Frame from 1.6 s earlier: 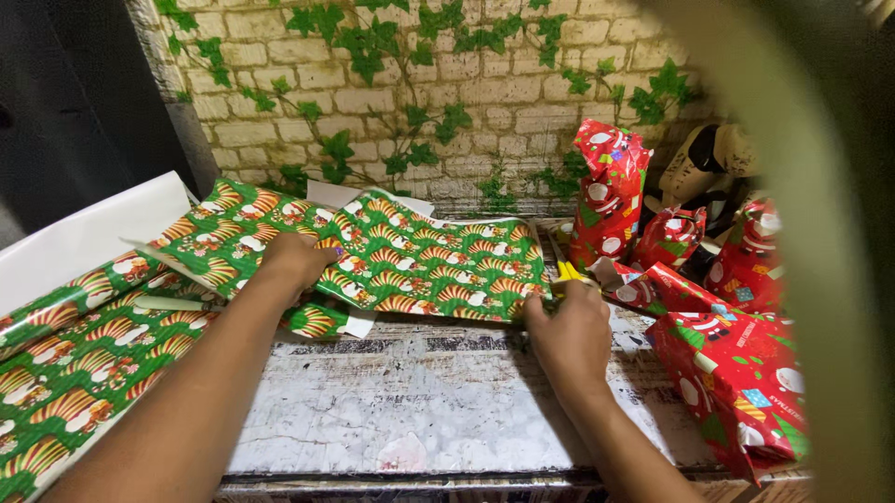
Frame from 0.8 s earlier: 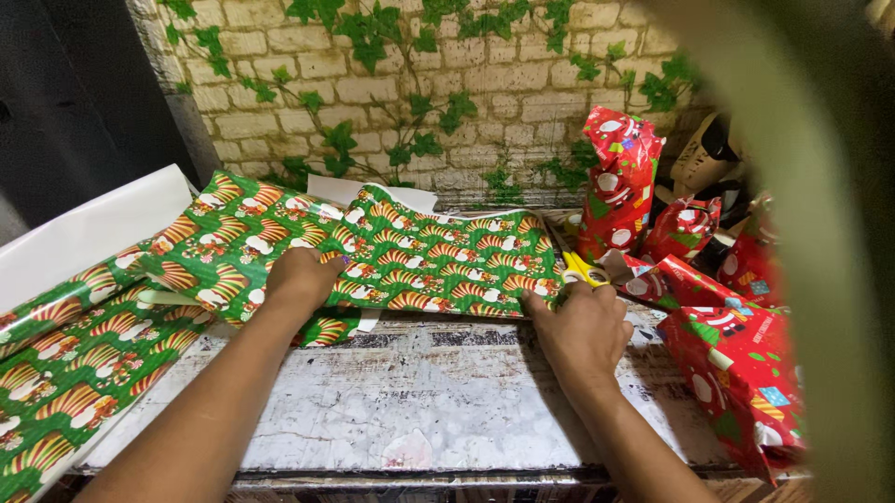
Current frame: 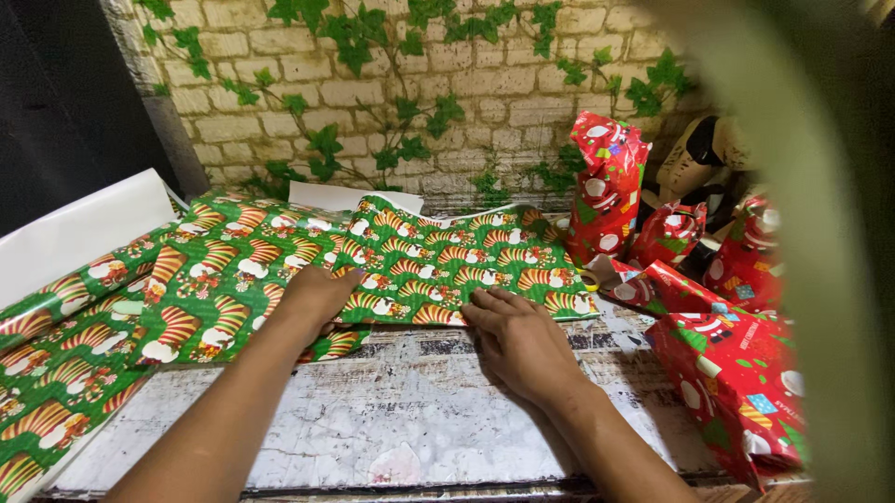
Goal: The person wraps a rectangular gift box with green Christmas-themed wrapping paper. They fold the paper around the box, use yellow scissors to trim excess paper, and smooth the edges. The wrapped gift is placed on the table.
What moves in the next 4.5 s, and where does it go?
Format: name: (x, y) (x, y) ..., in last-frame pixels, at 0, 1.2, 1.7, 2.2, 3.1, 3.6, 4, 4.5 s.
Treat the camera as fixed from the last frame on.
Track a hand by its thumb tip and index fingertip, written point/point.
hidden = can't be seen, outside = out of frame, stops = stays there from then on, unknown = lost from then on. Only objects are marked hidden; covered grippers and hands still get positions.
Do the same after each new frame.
folded green Christmas wrapping paper sheet: (461, 268) (458, 259) (456, 259) (450, 263) (444, 266) (442, 267) (442, 268) (437, 174)
left hand: (362, 276)/(343, 303) (452, 324)/(451, 288) (448, 331)/(450, 298) (427, 338)/(431, 305) (406, 342)/(402, 306) (387, 344)/(394, 309) (397, 341)/(396, 306) (402, 228)/(399, 237)
right hand: (476, 333)/(465, 306) (463, 339)/(469, 300) (498, 314)/(544, 289) (459, 326)/(498, 295) (501, 330)/(525, 305) (525, 328)/(536, 306) (544, 298)/(561, 280) (499, 218)/(508, 190)

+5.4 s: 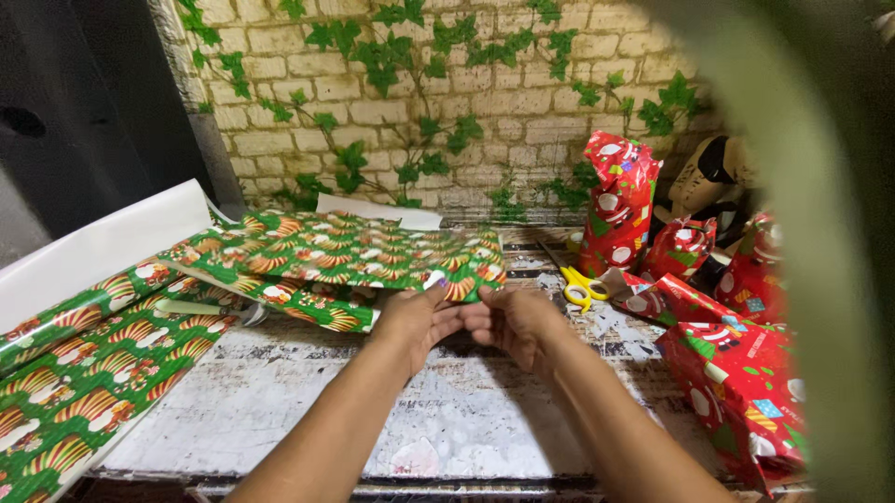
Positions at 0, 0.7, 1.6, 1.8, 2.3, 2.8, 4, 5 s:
folded green Christmas wrapping paper sheet: (385, 256) (405, 256) (416, 252) (425, 249) (449, 254) (455, 252) (394, 235) (393, 250)
loose green Christmas wrapping paper sheet: (252, 275) (252, 275) (252, 275) (252, 275) (273, 266) (233, 242) (233, 265) (233, 265)
yellow-handled scissors: (572, 278) (570, 273) (564, 286) (565, 295) (565, 295) (565, 295) (568, 273) (536, 265)
left hand: (443, 279)/(455, 288) (436, 289)/(432, 288) (380, 269)/(395, 279) (408, 270)/(423, 281) (404, 253)/(420, 258) (336, 237)/(356, 245) (395, 251)/(360, 251) (459, 335)/(447, 308)
right hand: (487, 289)/(476, 299) (563, 303)/(579, 301) (545, 284)/(575, 269) (450, 354)/(458, 312) (482, 319)/(466, 290) (484, 320)/(467, 291) (533, 309)/(555, 293) (542, 277)/(537, 290)

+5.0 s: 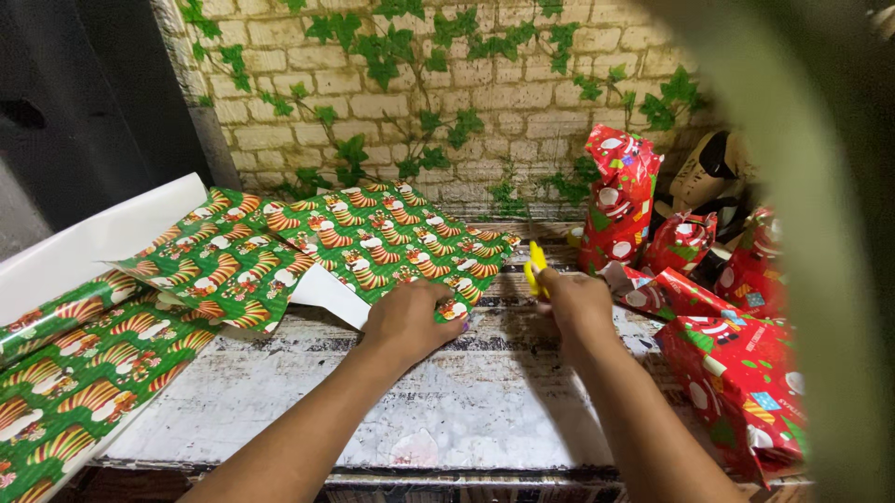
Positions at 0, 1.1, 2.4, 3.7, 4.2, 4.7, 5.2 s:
folded green Christmas wrapping paper sheet: (394, 245) (434, 226) (457, 181) (443, 235) (374, 256) (394, 248) (393, 248)
yellow-handled scissors: (536, 260) (533, 259) (508, 196) (557, 246) (514, 217) (527, 298) (537, 306)
left hand: (459, 328)/(447, 302) (394, 201)/(316, 164) (472, 206)/(411, 144) (393, 213)/(392, 141) (479, 209)/(492, 162) (476, 269)/(486, 245) (486, 243)/(493, 226)
right hand: (542, 271)/(536, 285) (505, 264)/(509, 275) (504, 235)/(511, 216) (536, 259)/(516, 276) (516, 205)/(463, 221) (549, 303)/(514, 367) (587, 314)/(531, 387)

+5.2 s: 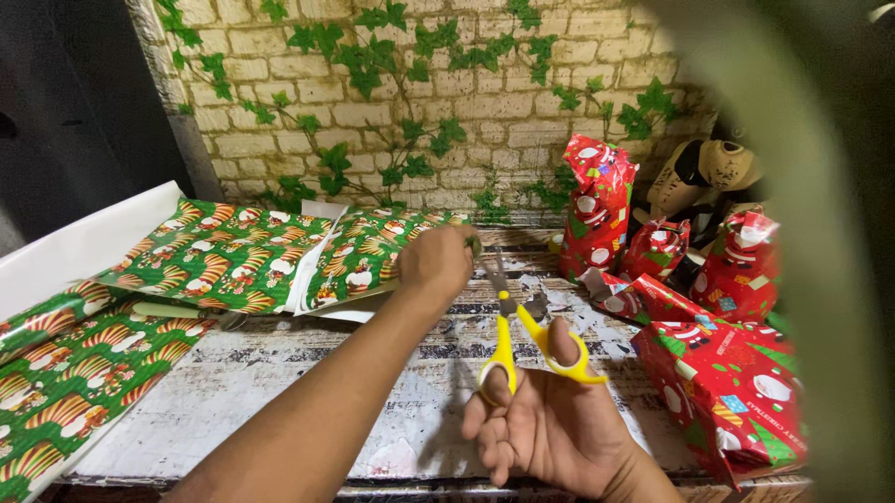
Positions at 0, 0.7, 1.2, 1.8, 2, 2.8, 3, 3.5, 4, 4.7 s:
folded green Christmas wrapping paper sheet: (375, 256) (397, 268) (401, 270) (406, 275) (406, 276) (416, 280) (415, 280) (415, 279) (413, 280) (411, 285)
yellow-handled scissors: (512, 313) (524, 320) (526, 323) (529, 326) (528, 326) (532, 324) (527, 323) (529, 317) stops
left hand: (467, 249)/(475, 233) (482, 297)/(499, 268) (492, 303)/(504, 274) (487, 307)/(502, 288) (488, 307)/(503, 287) (493, 308)/(514, 287) (492, 312)/(512, 288) (493, 313)/(514, 291) (489, 316)/(511, 291) (490, 324)/(508, 298)
right hand: (564, 320)/(508, 394) (574, 321)/(502, 370) (568, 324)/(509, 380) (573, 333)/(530, 386) (568, 336)/(532, 389) (575, 332)/(537, 391) (566, 336)/(536, 394) (576, 317)/(522, 378) (555, 325)/(528, 379) (558, 316)/(529, 368)

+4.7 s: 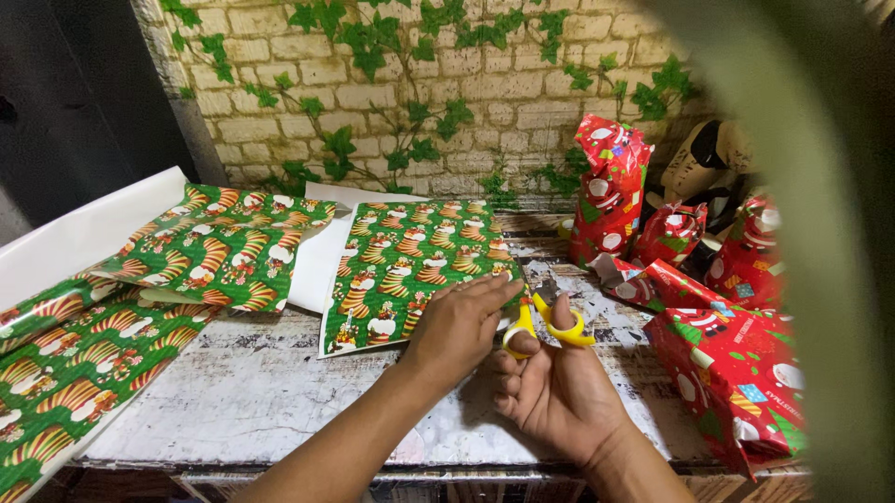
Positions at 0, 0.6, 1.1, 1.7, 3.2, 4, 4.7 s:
folded green Christmas wrapping paper sheet: (417, 268) (416, 271) (420, 271) (417, 271) (414, 272) (428, 279) (434, 280)
yellow-handled scissors: (531, 300) (531, 295) (533, 292) (530, 291) (529, 281) (543, 268) (542, 265)
left hand: (497, 307)/(516, 281) (497, 315)/(519, 285) (494, 321)/(518, 291) (491, 320)/(515, 289) (482, 321)/(514, 287) (495, 332)/(526, 302) (492, 339)/(528, 306)
right hand: (567, 299)/(537, 351) (564, 290)/(538, 343) (564, 283)/(541, 336) (555, 284)/(534, 333) (542, 263)/(505, 302) (553, 248)/(518, 288) (542, 238)/(492, 268)

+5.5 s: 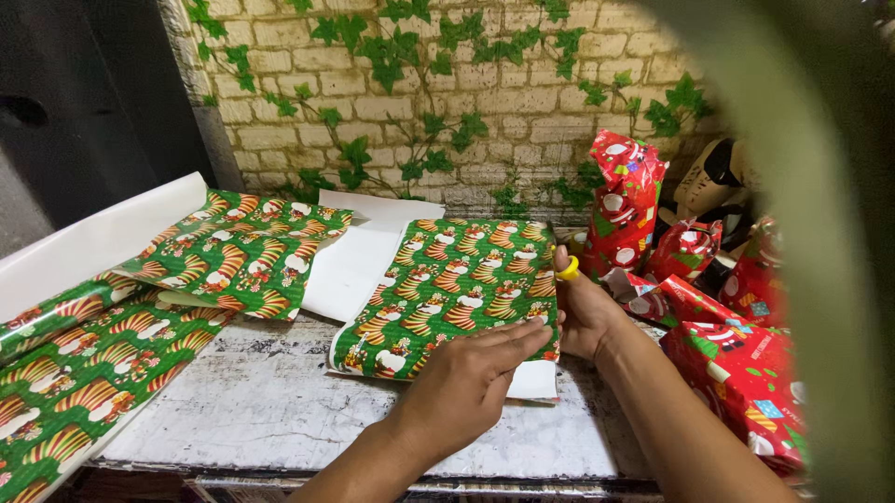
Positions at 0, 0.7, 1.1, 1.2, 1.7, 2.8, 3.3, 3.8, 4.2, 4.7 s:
folded green Christmas wrapping paper sheet: (456, 292) (456, 281) (454, 281) (455, 282) (456, 284) (446, 287) (444, 289) (445, 290) (446, 288) (433, 301)
yellow-handled scissors: (564, 267) (563, 240) (563, 243) (564, 246) (567, 243) (561, 247) (565, 240) (565, 237) (564, 244) (555, 253)
left hand: (513, 361)/(549, 332) (501, 349)/(545, 320) (502, 348)/(543, 319) (504, 345)/(543, 317) (499, 346)/(543, 320) (490, 348)/(527, 324) (488, 355)/(524, 334) (487, 363)/(521, 344) (479, 361)/(510, 340) (541, 370)/(499, 309)
right hand: (564, 243)/(516, 278) (564, 215)/(525, 263) (566, 218)/(553, 269) (560, 218)/(561, 266) (570, 214)/(555, 272) (562, 220)/(567, 273) (570, 214)/(576, 267) (574, 206)/(568, 268) (568, 215)/(566, 268) (566, 223)/(549, 284)

